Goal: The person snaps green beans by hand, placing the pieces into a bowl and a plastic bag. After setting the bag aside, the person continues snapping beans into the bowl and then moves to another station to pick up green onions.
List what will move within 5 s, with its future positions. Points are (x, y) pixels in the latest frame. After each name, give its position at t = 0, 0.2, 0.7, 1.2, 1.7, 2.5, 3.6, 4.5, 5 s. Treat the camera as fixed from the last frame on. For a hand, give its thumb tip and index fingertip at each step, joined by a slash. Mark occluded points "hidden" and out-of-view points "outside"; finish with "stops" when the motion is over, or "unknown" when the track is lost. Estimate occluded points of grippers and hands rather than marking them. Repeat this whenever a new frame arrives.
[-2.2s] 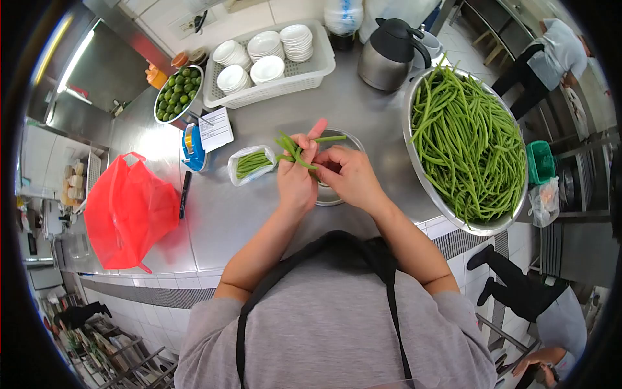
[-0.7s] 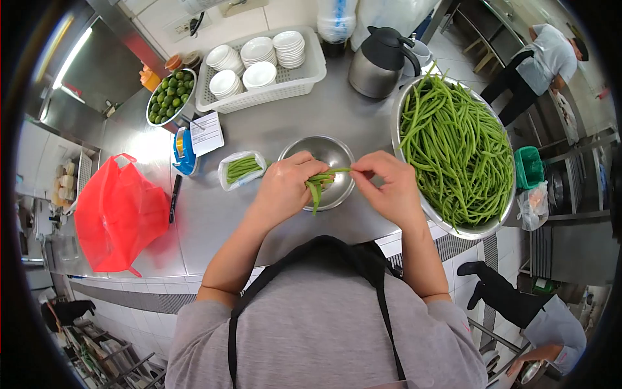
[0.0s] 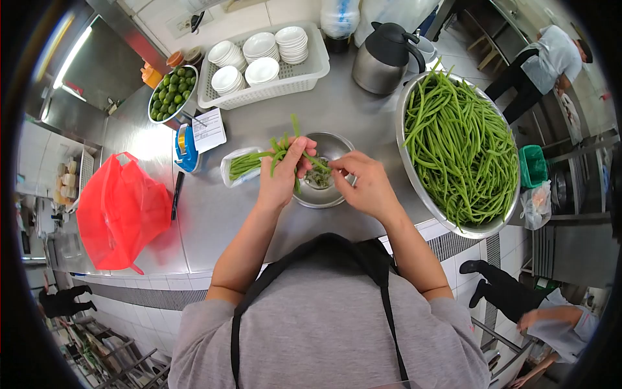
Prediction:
bunch of green beans: (288, 155) (282, 155) (265, 154) (332, 156) (329, 173) (283, 164) (271, 193) (220, 229) (228, 214)
left hand: (300, 136)/(311, 141) (288, 134)/(300, 136) (280, 136)/(287, 135) (353, 142)/(367, 145) (350, 172)/(343, 167) (293, 154)/(303, 153) (287, 185)/(296, 182) (236, 216)/(242, 213) (241, 200)/(245, 197)
right hand: (338, 169)/(333, 163) (339, 167)/(336, 163) (355, 162)/(361, 139) (381, 169)/(386, 159) (373, 168)/(369, 155) (316, 182)/(308, 176) (324, 192)/(324, 182) unknown

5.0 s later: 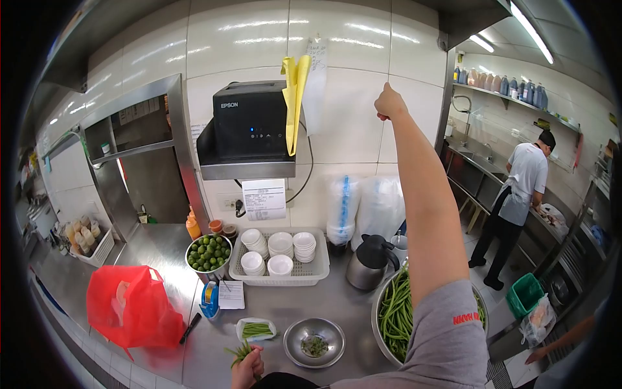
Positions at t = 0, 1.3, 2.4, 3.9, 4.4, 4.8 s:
bunch of green beans: (243, 354) (303, 341) (295, 340) (275, 325) (296, 334) (305, 343)
left hand: (255, 348)/(258, 347) (323, 338)/(328, 337) (308, 337)/(306, 328) (272, 312)/(282, 314) (307, 331)/(310, 331) (315, 342)/(315, 335)
right hand: (383, 100)/(384, 93) (454, 293)/(459, 290) (326, 330)/(325, 326) (334, 331)/(330, 333) (328, 355)/(327, 352) (330, 341)/(326, 338)

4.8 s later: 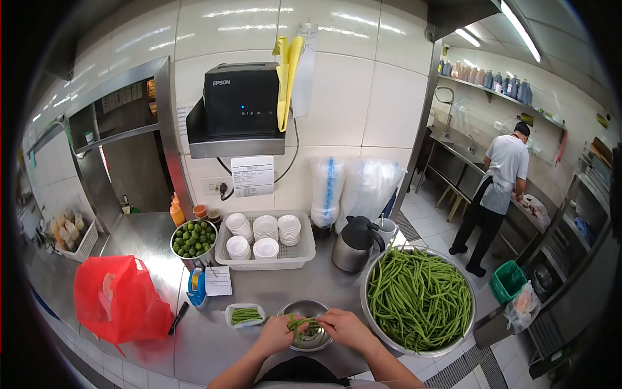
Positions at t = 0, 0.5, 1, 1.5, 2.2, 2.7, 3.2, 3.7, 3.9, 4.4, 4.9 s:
bunch of green beans: (296, 325) (298, 332) (270, 306) (274, 309) (259, 315) (306, 321) (301, 318) (291, 312) (293, 311) (286, 313) (268, 305)
left hand: (307, 323)/(306, 317) (298, 334)/(297, 329) (278, 298)/(284, 306) (280, 299)/(290, 309) (263, 301)/(270, 299) (297, 326)/(295, 324) (298, 321)/(292, 315) (294, 316)/(288, 311) (296, 316)/(289, 311) (293, 317)/(285, 315) (280, 306)/(277, 312)
right hand: (321, 322)/(318, 318) (317, 332)/(317, 327) (311, 318)/(309, 318) (304, 323)/(303, 320) (320, 313)/(318, 309) (332, 315)/(332, 311) (324, 321)/(325, 317) (319, 326)/(319, 319) (317, 320)/(321, 316) (312, 312)/(313, 312) (298, 329)/(300, 326)

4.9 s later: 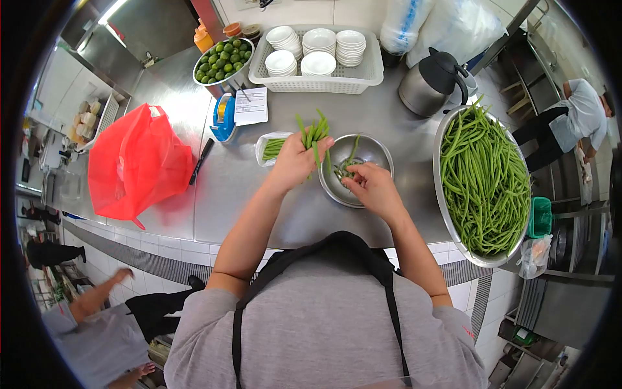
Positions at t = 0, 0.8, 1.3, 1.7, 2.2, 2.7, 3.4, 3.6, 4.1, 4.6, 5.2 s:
bunch of green beans: (314, 138) (348, 136) (343, 148) (333, 142) (333, 152) (353, 141) (261, 145) (270, 150) (278, 154) (286, 152) (286, 144)
small clear plastic bag of beans: (271, 149) (271, 149) (271, 149) (271, 149) (271, 149) (271, 149) (271, 149) (271, 149) (292, 157) (285, 151) (285, 144)
left hand: (331, 140)/(324, 149) (365, 136)/(365, 140) (357, 156)/(359, 160) (354, 140)/(358, 146) (331, 129)/(340, 124) (348, 154)/(337, 109) (263, 150)/(265, 143) (261, 151)/(263, 140) (286, 161)/(272, 144) (276, 156)/(272, 149) (274, 154)/(271, 139)
right hand: (347, 176)/(350, 172) (378, 151)/(376, 146) (380, 155)/(380, 146) (367, 167)/(367, 162) (398, 149)/(386, 135) (335, 137)/(326, 134) (249, 148)/(257, 143) (270, 150)/(273, 147) (291, 156)/(291, 147) (291, 138)/(287, 132) (314, 136)/(312, 127)

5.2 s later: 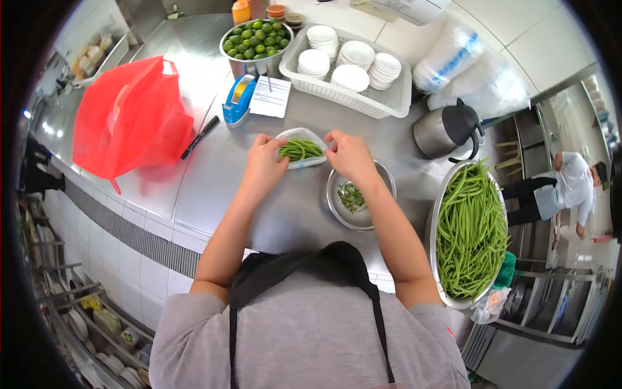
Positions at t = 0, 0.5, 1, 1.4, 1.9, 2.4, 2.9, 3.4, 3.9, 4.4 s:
small bunch of green beans: hidden hidden hidden (505, 277) (462, 253) (466, 232) (469, 222) (382, 205) (362, 204) (352, 197)
left hand: (285, 156)/(286, 140) (313, 146)/(311, 135) (368, 201)/(375, 192) (409, 236)/(417, 234) (449, 230)/(449, 227) (454, 211)/(455, 209) (453, 215)/(456, 214) (385, 210)/(380, 214) (359, 203)/(351, 202) (367, 189)/(371, 193)
right hand: (330, 149)/(330, 140) (374, 209)/(378, 205) (460, 238)/(464, 236) (523, 277)/(528, 274) (469, 268)/(473, 260) (479, 249)/(480, 245) (492, 221)/(493, 217) (403, 195)/(401, 188) (370, 216)/(370, 204) (398, 196)/(398, 187)

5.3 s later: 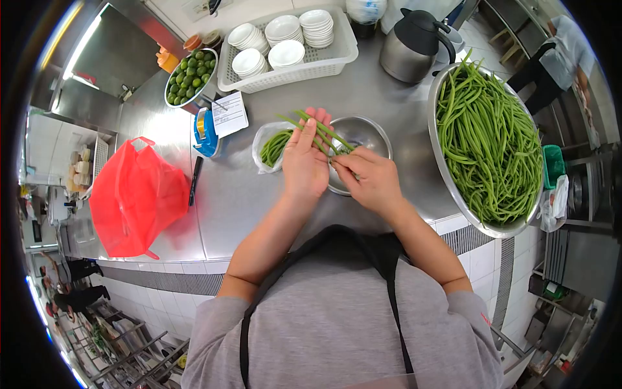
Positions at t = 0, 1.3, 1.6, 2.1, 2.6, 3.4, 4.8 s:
small bunch of green beans: (319, 134) (296, 138) (326, 148) (363, 167) (353, 156) (301, 172) (292, 140)
single long green bean: hidden hidden hidden (487, 164) (393, 145) (320, 166) hidden
left hand: (310, 118)/(312, 107) (281, 119)/(292, 106) (329, 129)/(337, 134) (378, 161)/(391, 168) (371, 147)/(383, 158) (314, 166)/(322, 175) (299, 129)/(308, 143)
right hand: (340, 164)/(339, 159) (368, 175)/(375, 165) (487, 169)/(482, 153) (492, 177)/(498, 172) (386, 190)/(395, 179) (357, 154)/(352, 143) (357, 158)/(354, 150)

